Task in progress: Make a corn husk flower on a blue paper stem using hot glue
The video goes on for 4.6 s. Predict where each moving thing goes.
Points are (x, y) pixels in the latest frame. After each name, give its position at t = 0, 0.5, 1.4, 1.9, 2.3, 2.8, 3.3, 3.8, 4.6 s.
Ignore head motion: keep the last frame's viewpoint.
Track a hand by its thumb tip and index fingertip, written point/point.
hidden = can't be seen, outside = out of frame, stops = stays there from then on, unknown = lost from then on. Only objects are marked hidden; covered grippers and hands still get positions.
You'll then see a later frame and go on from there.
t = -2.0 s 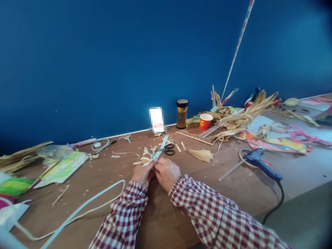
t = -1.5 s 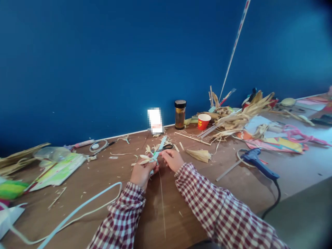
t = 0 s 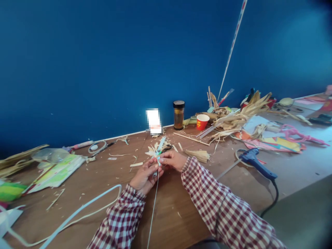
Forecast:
corn husk flower with blue paper-wrapped wire stem: (158, 158) (158, 161) (158, 167) (158, 162) (157, 159) (156, 159) stops
left hand: (160, 166)/(157, 158) (160, 167)/(157, 162) (164, 174)/(162, 170) (166, 170)/(163, 167) (159, 162)/(158, 159) (158, 161)/(158, 163) (156, 163)/(155, 167) (155, 159)/(151, 156) (155, 155)/(152, 157)
right hand: (159, 161)/(156, 162) (160, 165)/(159, 164) (158, 170)/(158, 166) (158, 163)/(159, 161) (158, 161)/(159, 162) (155, 162)/(158, 166) (154, 165)/(158, 172) (154, 160)/(156, 168) (152, 162)/(154, 167)

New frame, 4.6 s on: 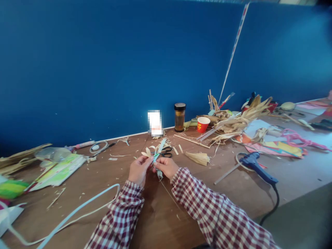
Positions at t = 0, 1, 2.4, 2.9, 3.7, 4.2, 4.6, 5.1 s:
left hand: (155, 157)/(152, 159) (158, 163)/(156, 161) (158, 167)/(155, 170) (150, 162)/(149, 163) (151, 161)/(151, 161) (152, 160)/(151, 162) (153, 161)/(154, 160) (155, 162)/(152, 163)
right hand: (152, 163)/(154, 169) (154, 163)/(156, 167) (159, 166)/(161, 166) (160, 156)/(161, 163) (151, 166)/(156, 166) stops

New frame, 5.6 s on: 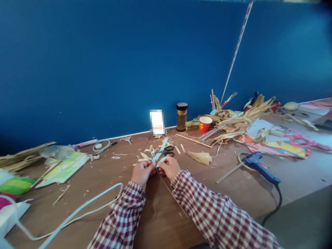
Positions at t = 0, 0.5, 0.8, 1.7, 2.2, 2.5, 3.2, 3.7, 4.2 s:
corn husk flower with blue paper-wrapped wire stem: (154, 161) (153, 161) (155, 162) (165, 169) (165, 170) (165, 170) (167, 172) stops
left hand: (158, 163)/(156, 164) (157, 162)/(154, 163) (160, 163)/(157, 165) (171, 172)/(165, 172) (169, 172)/(166, 173) (169, 173)/(166, 174) (168, 176)/(166, 176) (167, 178)/(165, 179) (163, 188)/(172, 179)

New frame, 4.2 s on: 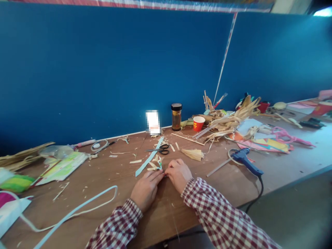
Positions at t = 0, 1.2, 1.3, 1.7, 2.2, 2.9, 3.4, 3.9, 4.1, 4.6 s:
right hand: (166, 173)/(165, 175) (174, 173)/(171, 174) (174, 173)/(171, 174) (174, 173)/(171, 174) (174, 172)/(173, 169) (174, 170)/(176, 171) (179, 171)/(180, 172) (206, 180)/(205, 182) (239, 162)/(239, 161) unknown

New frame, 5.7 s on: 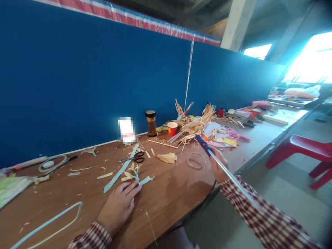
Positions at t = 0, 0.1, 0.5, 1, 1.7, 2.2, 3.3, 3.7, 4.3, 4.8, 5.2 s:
blue hot glue gun: (204, 145) (207, 144) (173, 162) (155, 173) (153, 174) (153, 173) (151, 173) (153, 172) (150, 173) stops
right hand: (214, 156)/(211, 147) (214, 152)/(211, 147) (178, 169)/(178, 174) (160, 172)/(160, 185) (158, 174)/(159, 186) (159, 172)/(164, 186) (157, 172)/(161, 185) (158, 172)/(162, 184) (157, 172)/(160, 185) (158, 175)/(164, 188) (156, 174)/(161, 188)

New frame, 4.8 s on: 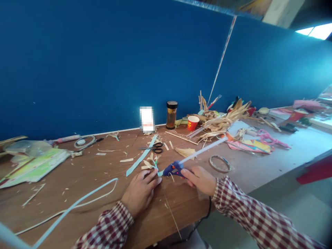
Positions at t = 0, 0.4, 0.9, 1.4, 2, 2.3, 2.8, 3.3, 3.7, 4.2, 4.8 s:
blue hot glue gun: (175, 169) (173, 168) (175, 167) (174, 168) (175, 168) (175, 168) (175, 167) (207, 162) (226, 162) (229, 161) (229, 161)
right hand: (181, 169)/(185, 183) (179, 168)/(183, 183) (182, 169)/(184, 182) (180, 169)/(182, 182) (182, 169)/(182, 181) (181, 169)/(183, 182) (182, 169)/(183, 182) (216, 171)/(214, 163) (233, 169)/(234, 165) (217, 166)/(213, 161) (166, 169)/(169, 172)

